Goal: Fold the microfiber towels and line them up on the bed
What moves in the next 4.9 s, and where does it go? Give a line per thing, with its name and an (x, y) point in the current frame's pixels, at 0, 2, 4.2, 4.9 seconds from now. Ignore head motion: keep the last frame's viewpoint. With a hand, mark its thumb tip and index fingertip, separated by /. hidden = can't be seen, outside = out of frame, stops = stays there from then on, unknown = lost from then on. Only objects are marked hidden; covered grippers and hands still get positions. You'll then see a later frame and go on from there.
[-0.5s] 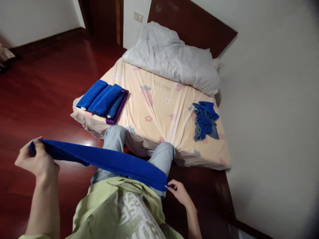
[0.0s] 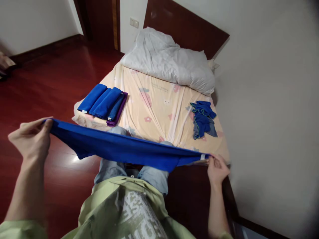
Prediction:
blue microfiber towel with white tag: (129, 150) (174, 103) (156, 126) (157, 123)
right hand: (209, 156)/(208, 155) (238, 118)/(240, 115) (192, 119)/(191, 119) (189, 144)/(189, 141)

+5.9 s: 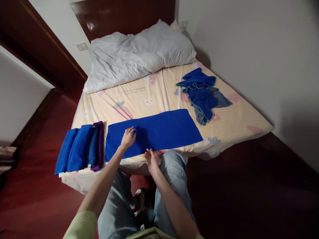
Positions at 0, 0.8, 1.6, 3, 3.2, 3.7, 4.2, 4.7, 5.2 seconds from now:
blue microfiber towel with white tag: (152, 133) (153, 133) (152, 131) (112, 214) (112, 223) (116, 125) (137, 136) stops
left hand: (135, 133)/(137, 130) (146, 118)/(147, 118) (142, 108)/(143, 107) outside outside/(36, 223) (47, 117)/(57, 111) (118, 157)/(117, 156) (119, 158)/(120, 156) (119, 160)/(120, 160)
right hand: (151, 148)/(152, 151) (153, 150)/(153, 151) (157, 151)/(154, 154) (166, 227)/(172, 199) (163, 214)/(174, 198) (149, 98)/(160, 103) (156, 147)/(158, 148) (162, 147)/(161, 147) (162, 151)/(161, 151)

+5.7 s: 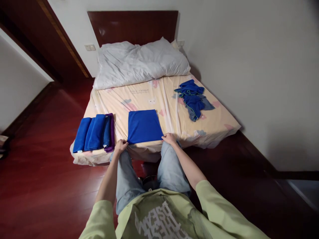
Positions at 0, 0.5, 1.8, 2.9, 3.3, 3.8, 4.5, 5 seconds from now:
left hand: (127, 143)/(127, 144) (127, 143)/(126, 143) (127, 144)/(132, 139) (127, 139)/(128, 138) (128, 139)/(128, 138) (128, 139)/(129, 138) (133, 143)/(134, 139) (129, 145)/(134, 137)
right hand: (163, 137)/(163, 138) (163, 139)/(164, 138) (163, 138)/(158, 136) (161, 134)/(160, 132) (161, 134)/(160, 132) (161, 134)/(160, 133) (163, 137)/(159, 134) (163, 139)/(157, 134)

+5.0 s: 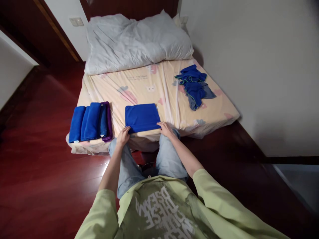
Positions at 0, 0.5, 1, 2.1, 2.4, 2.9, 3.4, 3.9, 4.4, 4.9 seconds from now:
blue microfiber towel with white tag: (142, 118) (142, 118) (143, 121) (144, 121) (144, 123) (144, 122) (144, 122) (144, 122) (144, 123) (144, 125)

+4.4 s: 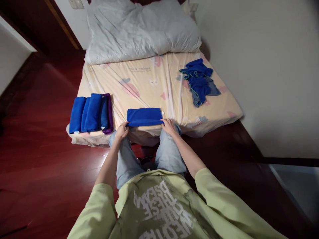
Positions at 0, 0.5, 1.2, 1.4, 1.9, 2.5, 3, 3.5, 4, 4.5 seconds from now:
blue microfiber towel with white tag: (145, 117) (145, 118) (145, 121) (145, 121) (144, 121) (144, 120) (144, 120) (143, 120) (143, 121) (93, 115)
left hand: (127, 127)/(130, 122) (127, 122)/(127, 119) (127, 123)/(127, 121) (128, 124)/(127, 121) (127, 124)/(128, 121) (130, 129)/(131, 120) (127, 122)/(125, 118) (126, 120)/(124, 117) (129, 126)/(133, 122) (91, 138)/(95, 131)
right hand: (163, 123)/(159, 120) (161, 120)/(162, 117) (161, 120)/(162, 117) (160, 120)/(162, 117) (162, 121)/(160, 117) (160, 126)/(157, 118) (161, 119)/(161, 115) (159, 118)/(160, 115) (159, 123)/(155, 121) (106, 96)/(104, 98)

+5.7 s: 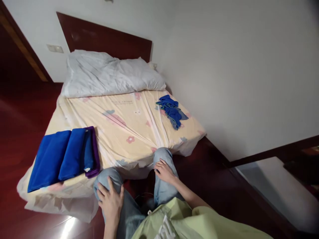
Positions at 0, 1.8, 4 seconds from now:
blue towel with green trim: (174, 116) (177, 113) (198, 164)
right hand: (155, 170)/(153, 171) (187, 115)/(183, 113) unknown

